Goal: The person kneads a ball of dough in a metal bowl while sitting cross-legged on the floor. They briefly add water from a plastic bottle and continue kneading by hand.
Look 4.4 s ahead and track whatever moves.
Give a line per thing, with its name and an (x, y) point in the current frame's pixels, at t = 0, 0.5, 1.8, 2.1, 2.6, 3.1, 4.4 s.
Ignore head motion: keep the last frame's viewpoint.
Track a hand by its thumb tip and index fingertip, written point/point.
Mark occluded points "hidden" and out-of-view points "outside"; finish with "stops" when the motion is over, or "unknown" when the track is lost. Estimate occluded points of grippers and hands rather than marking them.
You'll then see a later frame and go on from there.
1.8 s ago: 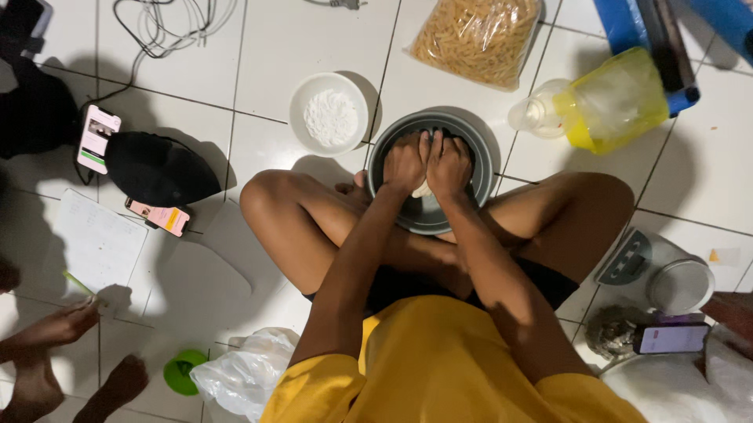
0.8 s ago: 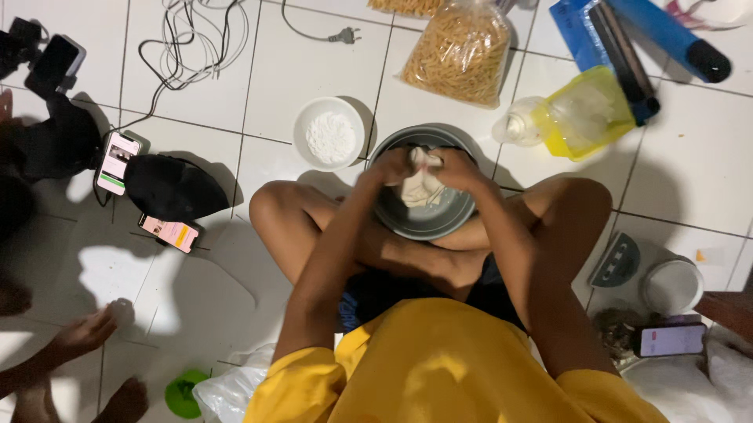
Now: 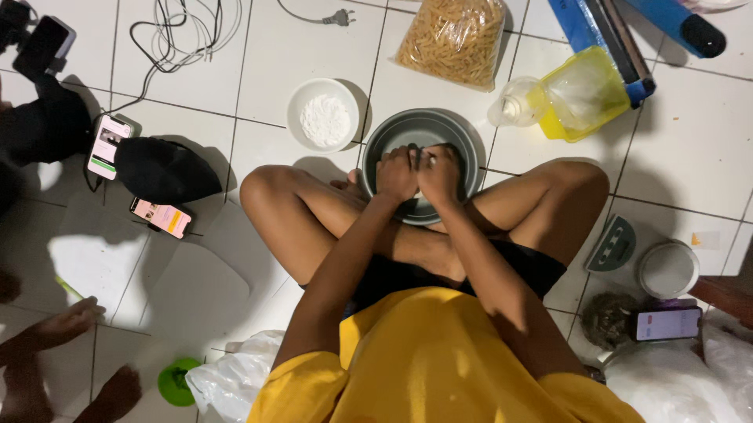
ball of white dough: (419, 182) (414, 181) (428, 187) (419, 187) (427, 158) (418, 162) (415, 168)
left hand: (415, 151)/(408, 155) (420, 144)/(410, 152) (415, 204)/(412, 179) (420, 186)/(411, 169) (418, 164)/(413, 144) (406, 137)/(406, 139) (414, 128)/(404, 138)
right hand: (425, 153)/(425, 153) (429, 135)/(429, 151) (431, 207)/(436, 186) (426, 182)/(431, 172) (431, 151)/(432, 126) (403, 195)/(402, 183) (413, 121)/(424, 132)

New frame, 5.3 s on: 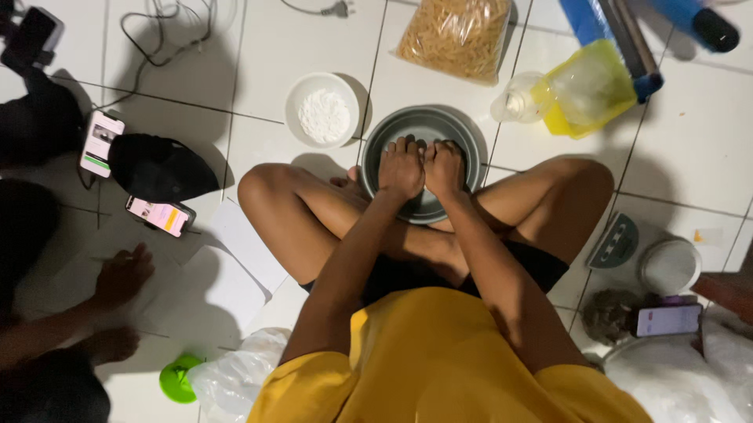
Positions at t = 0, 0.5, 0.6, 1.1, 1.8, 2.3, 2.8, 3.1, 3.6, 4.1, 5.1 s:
ball of white dough: (422, 179) (421, 174) (420, 172) (422, 174) (430, 185) (428, 161) (421, 161) (415, 180) (417, 175) (420, 172) (426, 193)
left hand: (423, 157)/(413, 151) (418, 138)/(411, 145) (417, 137)/(410, 144) (418, 133)/(408, 138) (424, 199)/(417, 179) (425, 163)/(412, 150) (390, 138)/(402, 140) (413, 134)/(409, 145) (419, 125)/(412, 139) (415, 123)/(411, 135) (417, 189)/(404, 190)
right hand: (429, 145)/(434, 157) (435, 128)/(436, 146) (436, 127)/(436, 144) (430, 125)/(436, 143) (437, 200)/(444, 181) (442, 150)/(453, 130) (406, 188)/(401, 176) (428, 142)/(425, 138) (425, 124)/(429, 140) (424, 118)/(430, 135) (434, 204)/(435, 204)

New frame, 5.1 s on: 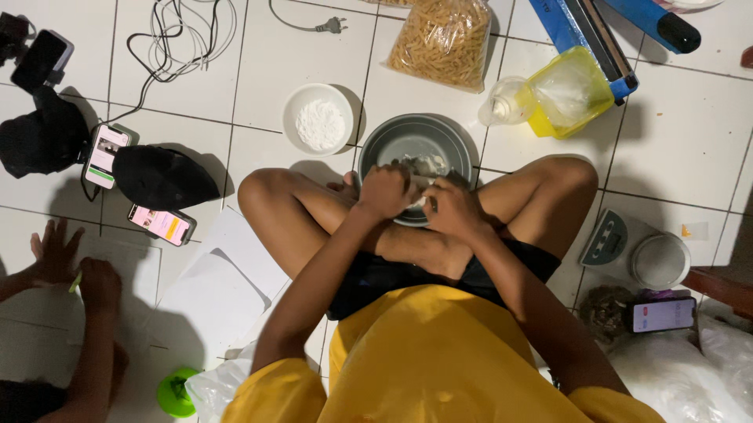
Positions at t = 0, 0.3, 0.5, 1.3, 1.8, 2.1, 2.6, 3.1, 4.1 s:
ball of white dough: (420, 190) (414, 188) (414, 187) (415, 181) (423, 189) (421, 187) (421, 172) (408, 150) (408, 171)
left hand: (412, 186)/(399, 188) (414, 174)/(407, 158) (413, 167)/(407, 157) (415, 142)/(406, 151) (415, 209)/(408, 171) (416, 208)/(408, 175) (423, 162)/(415, 166) (390, 153)/(393, 133) (404, 126)/(402, 139)
right hand: (428, 200)/(429, 200) (422, 151)/(424, 161) (423, 144)/(424, 157) (416, 138)/(424, 160) (422, 201)/(432, 185) (419, 202)/(423, 167) (427, 159)/(433, 144) (386, 176)/(389, 148) (418, 123)/(419, 136)

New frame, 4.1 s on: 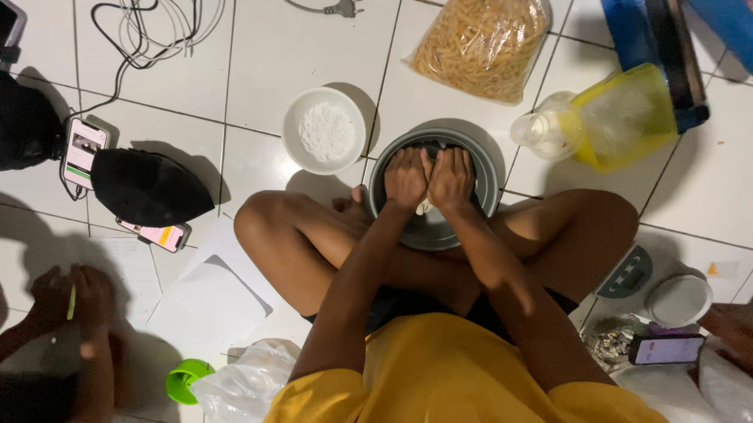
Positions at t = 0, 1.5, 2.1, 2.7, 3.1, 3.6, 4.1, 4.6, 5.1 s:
ball of white dough: (425, 202) (435, 214) (425, 206) (426, 200) (432, 202) (435, 212) (433, 215) (437, 196) (428, 184)
left hand: (424, 150)/(420, 162) (426, 217)/(421, 197) (429, 171)/(419, 174) (423, 155)/(416, 165) (428, 165)/(420, 172) (426, 210)/(424, 185) (432, 227)/(427, 195) (439, 198)/(438, 180) (410, 162)/(415, 143)
right hand: (441, 151)/(441, 162) (440, 236)/(437, 205) (439, 166)/(441, 181) (443, 150)/(444, 166) (436, 156)/(445, 178) (435, 221)/(449, 208) (440, 233)/(451, 205) (442, 187)/(462, 158) (400, 237)/(406, 205)

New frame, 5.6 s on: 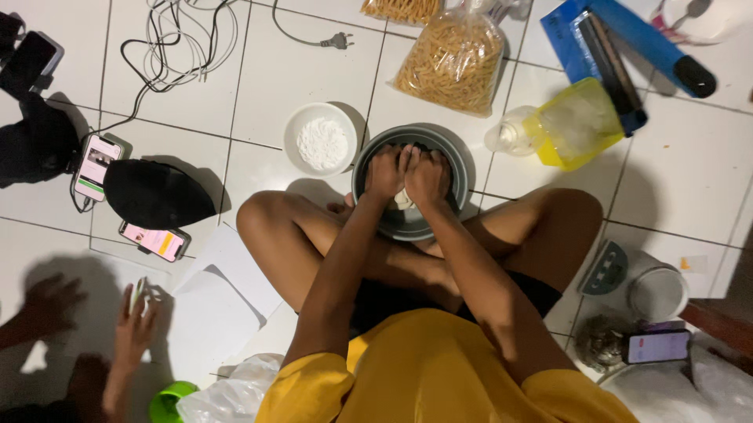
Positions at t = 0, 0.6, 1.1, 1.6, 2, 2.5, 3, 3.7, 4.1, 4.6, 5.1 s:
ball of white dough: (404, 195) (407, 191) (424, 199) (427, 211) (420, 204) (414, 209) (416, 207) (425, 224) (417, 215) (425, 196) (412, 200)
left hand: (410, 147)/(404, 160) (410, 143)/(403, 155) (422, 178)/(413, 182) (417, 218)/(413, 197) (421, 176)/(409, 179) (410, 165)/(404, 178) (410, 159)/(403, 170) (413, 236)/(412, 215) (421, 216)/(414, 204) (427, 199)/(420, 177) (398, 170)/(405, 159)
right hand: (416, 149)/(420, 161) (414, 139)/(421, 153) (422, 162)/(431, 175) (427, 227)/(432, 203) (426, 170)/(429, 180) (428, 160)/(425, 172) (428, 157)/(430, 174) (424, 238)/(437, 228) (423, 221)/(429, 205) (426, 188)/(438, 163) (388, 234)/(393, 206)

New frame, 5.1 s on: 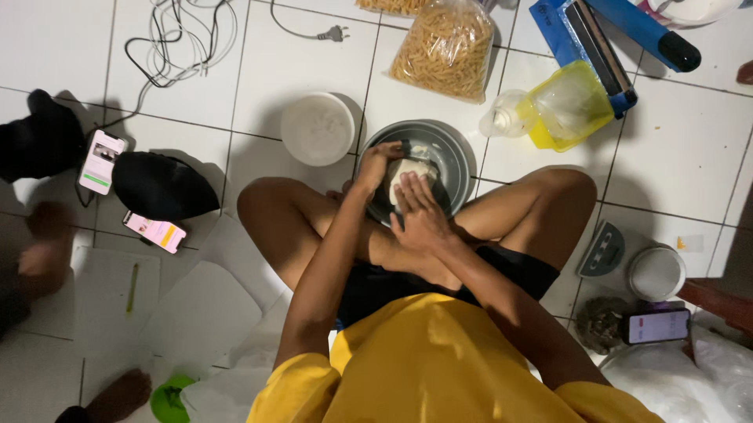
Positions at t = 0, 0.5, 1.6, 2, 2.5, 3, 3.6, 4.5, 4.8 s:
ball of white dough: (412, 180) (405, 187) (415, 180) (421, 190) (417, 191) (421, 165) (415, 179) (414, 177) (417, 183)
left hand: (398, 152)/(405, 142) (403, 143)/(401, 155) (410, 165)/(405, 168) (413, 186)/(412, 172) (422, 199)/(411, 175) (429, 168)/(408, 152) (410, 139)/(405, 154) (407, 138)/(403, 145) (413, 135)/(405, 142)
right hand: (390, 213)/(394, 184) (417, 138)/(420, 153) (419, 143)/(423, 156) (426, 201)/(431, 183) (423, 204)/(426, 174) (426, 166)/(429, 142) (422, 158)/(419, 173) (422, 134)/(423, 146) (421, 135)/(426, 143)

